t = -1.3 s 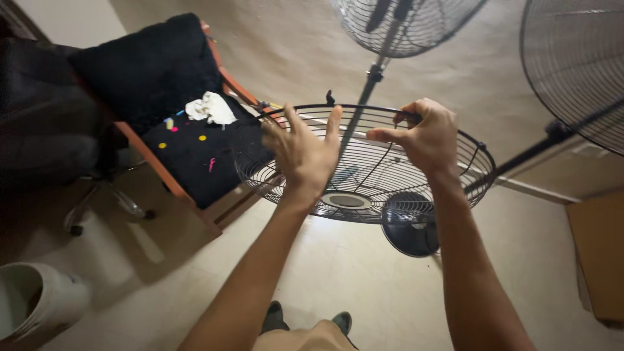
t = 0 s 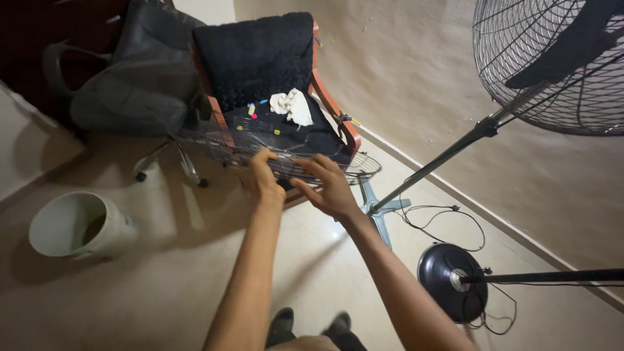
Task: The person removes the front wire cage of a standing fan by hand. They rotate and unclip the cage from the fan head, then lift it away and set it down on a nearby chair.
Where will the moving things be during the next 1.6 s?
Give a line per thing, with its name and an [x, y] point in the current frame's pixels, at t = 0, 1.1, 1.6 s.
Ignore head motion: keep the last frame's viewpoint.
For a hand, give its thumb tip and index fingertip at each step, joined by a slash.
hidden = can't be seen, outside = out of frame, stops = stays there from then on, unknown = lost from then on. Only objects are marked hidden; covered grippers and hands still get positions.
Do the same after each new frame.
round black wire fan cage: [278, 161] [263, 163] [277, 186]
left hand: [275, 151]/[269, 146] [211, 208]/[202, 198] [238, 259]/[222, 241]
right hand: [297, 179]/[300, 162] [293, 244]/[291, 228] [315, 231]/[317, 206]

